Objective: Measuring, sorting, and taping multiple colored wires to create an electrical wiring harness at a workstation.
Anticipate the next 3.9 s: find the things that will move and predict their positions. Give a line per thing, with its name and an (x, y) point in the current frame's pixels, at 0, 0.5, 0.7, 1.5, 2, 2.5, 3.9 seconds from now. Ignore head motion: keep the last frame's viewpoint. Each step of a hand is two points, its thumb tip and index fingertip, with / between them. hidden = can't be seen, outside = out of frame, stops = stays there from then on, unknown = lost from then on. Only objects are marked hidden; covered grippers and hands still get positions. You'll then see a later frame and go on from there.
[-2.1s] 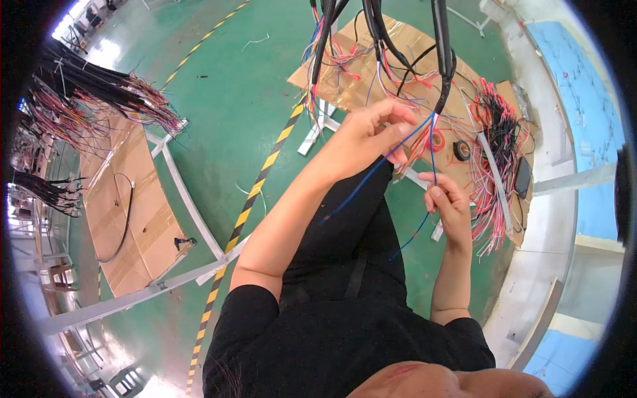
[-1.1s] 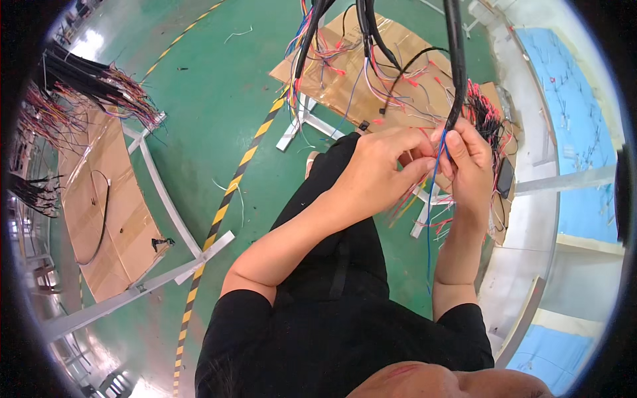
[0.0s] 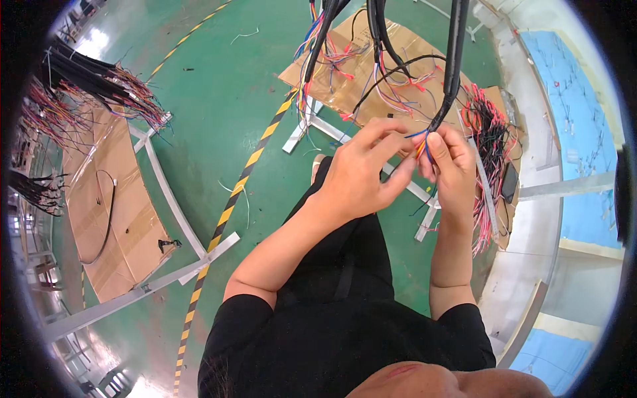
black-sleeved harness with colored wires: (433, 126) (414, 120) (401, 118) (403, 116) (411, 107) (427, 96) (397, 109)
left hand: (405, 158)/(410, 147) (394, 142)/(391, 132) (388, 139)/(384, 135) (383, 121)/(381, 130) (379, 133)/(388, 151) (339, 198)/(349, 209) (389, 123)/(403, 121)
right hand: (432, 131)/(416, 140) (412, 129)/(408, 125) (398, 133)/(395, 122) (405, 125)/(406, 122) (411, 116)/(415, 108) (425, 103)/(425, 99) (454, 148)/(458, 140)

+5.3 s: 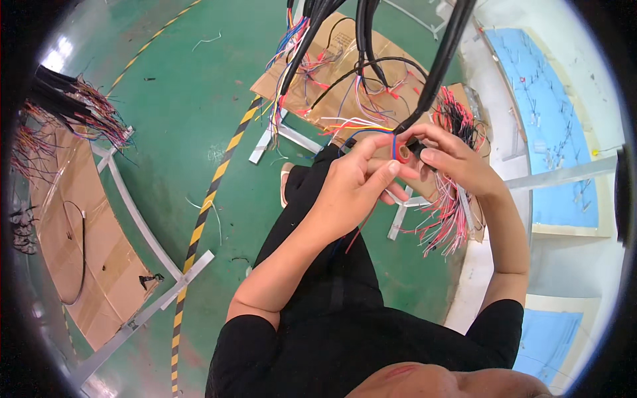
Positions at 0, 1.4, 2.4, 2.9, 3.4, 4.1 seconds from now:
black-sleeved harness with colored wires: (400, 128) (409, 128) (406, 127) (402, 129) (401, 127) (383, 116)
black tape roll: (417, 148) (420, 143) (425, 149) (423, 155) (422, 152) (335, 141)
left hand: (396, 161)/(395, 141) (398, 164)/(394, 132) (396, 163)/(395, 129) (391, 160)/(388, 139) (381, 157)/(387, 135) (373, 153)/(361, 138)
right hand: (422, 151)/(403, 139) (413, 143)/(403, 130) (409, 137)/(397, 125) (421, 150)/(398, 135) (431, 136)/(401, 137) (379, 128)/(363, 111)

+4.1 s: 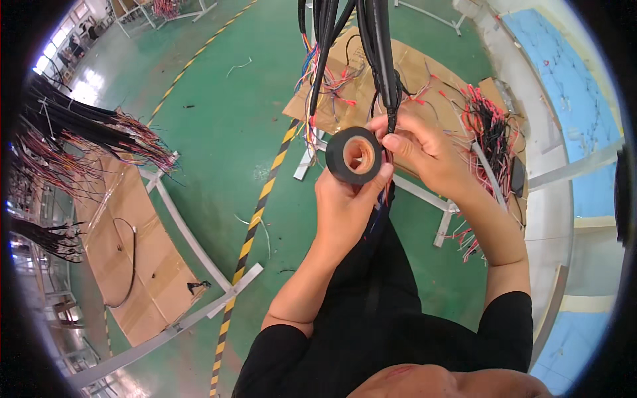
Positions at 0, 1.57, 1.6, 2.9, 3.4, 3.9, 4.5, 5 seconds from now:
black-sleeved harness with colored wires: (391, 127) (404, 136) (405, 137) (414, 145) (414, 150) (405, 157) (408, 152) (407, 146)
black tape roll: (354, 155) (396, 185) (395, 187) (381, 141) (406, 221) (388, 201) (387, 135) (397, 197)
left hand: (387, 163)/(376, 150) (390, 178)/(393, 159) (392, 182)/(395, 159) (377, 144)/(382, 159) (396, 204)/(405, 197) (377, 180)/(386, 167) (381, 137)/(381, 145) (372, 156)/(372, 146)
right hand: (388, 139)/(374, 125) (405, 141)/(399, 147) (406, 141)/(399, 147) (409, 157)/(403, 146) (408, 158)/(405, 153) (397, 165)/(395, 156) (404, 168)/(404, 145) (400, 162)/(401, 139)

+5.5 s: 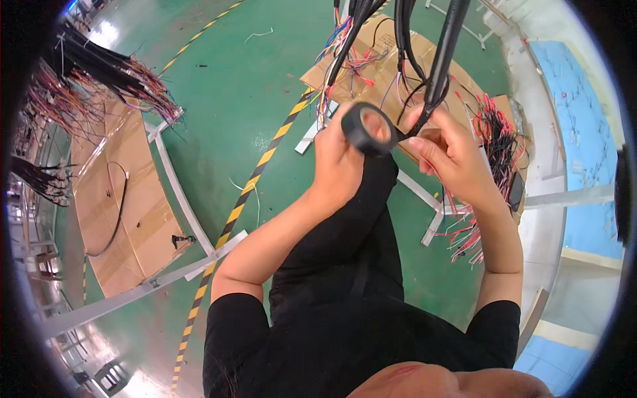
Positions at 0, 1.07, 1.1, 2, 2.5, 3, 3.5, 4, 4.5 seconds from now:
black-sleeved harness with colored wires: (417, 127) (428, 134) (429, 131) (431, 136) (436, 141) (435, 142) (417, 125) (424, 128) (399, 110)
black tape roll: (369, 128) (397, 169) (397, 169) (396, 179) (394, 152) (400, 186) (366, 118) (397, 123) (399, 156)
left hand: (378, 123)/(375, 110) (372, 148)/(380, 149) (365, 141)/(372, 136) (378, 170)/(389, 158) (376, 162)/(384, 153) (379, 175)/(395, 165) (369, 137)/(362, 123) (392, 143)/(395, 131) (387, 133)/(383, 129)
right hand: (412, 141)/(412, 125) (416, 150)/(414, 130) (418, 148)/(416, 128) (414, 153)/(425, 132) (416, 160)/(428, 139) (414, 158)/(428, 139) (419, 143)/(413, 125) (422, 140)/(420, 131) (434, 131)/(434, 113)

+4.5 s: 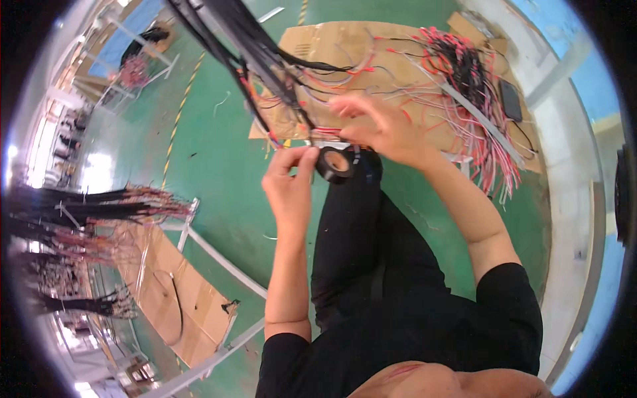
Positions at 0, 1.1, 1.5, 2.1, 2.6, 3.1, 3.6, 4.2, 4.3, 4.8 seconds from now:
black-sleeved harness with colored wires: (310, 125) (338, 107) (325, 115) (324, 113) (324, 113) (322, 112) (337, 129) (331, 137) (332, 140) (332, 143)
black tape roll: (334, 164) (344, 148) (330, 150) hidden hidden (325, 156) (339, 183) (333, 195) (327, 187) (311, 177)
steel ruler: (485, 122) (387, 164) (350, 187) (347, 191) (345, 193) (459, 121) (482, 125) stops
left hand: (310, 153)/(308, 151) (330, 148)/(328, 136) (321, 154)/(320, 142) (329, 162)/(325, 143) (330, 162)/(325, 145) (314, 161)/(312, 144) (320, 172)/(330, 159) (311, 187)/(309, 171) (311, 181)/(306, 168) (316, 186)/(333, 194)
right hand: (356, 118)/(348, 101) (387, 163)/(390, 155) (345, 180)/(357, 179) (342, 175)/(352, 173) (341, 175)/(351, 176) (449, 99)/(453, 98) (337, 146)/(325, 132) (321, 158)/(323, 153) (321, 161)/(323, 155) (328, 193)/(301, 170)

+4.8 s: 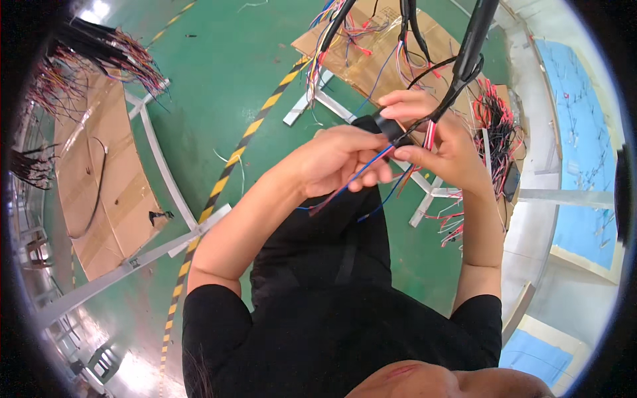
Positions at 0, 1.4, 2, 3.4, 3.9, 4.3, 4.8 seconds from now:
black-sleeved harness with colored wires: (436, 115) (434, 100) (443, 87) (449, 90) (455, 96) stops
black tape roll: (391, 129) hidden hidden (458, 108) stops
steel ruler: (487, 149) (487, 149) (487, 149) (458, 174) (455, 177) (461, 181) (460, 182)
left hand: (379, 140)/(389, 158) (406, 90)/(406, 95) (418, 112)/(416, 112) (428, 122)/(434, 110) (433, 130)/(439, 117) (433, 145)/(442, 123) (432, 147)/(441, 123)
right hand: (399, 156)/(390, 116) (412, 131)/(411, 132) (418, 101)/(418, 100) (417, 183)/(429, 166) (414, 187)/(427, 171) stops

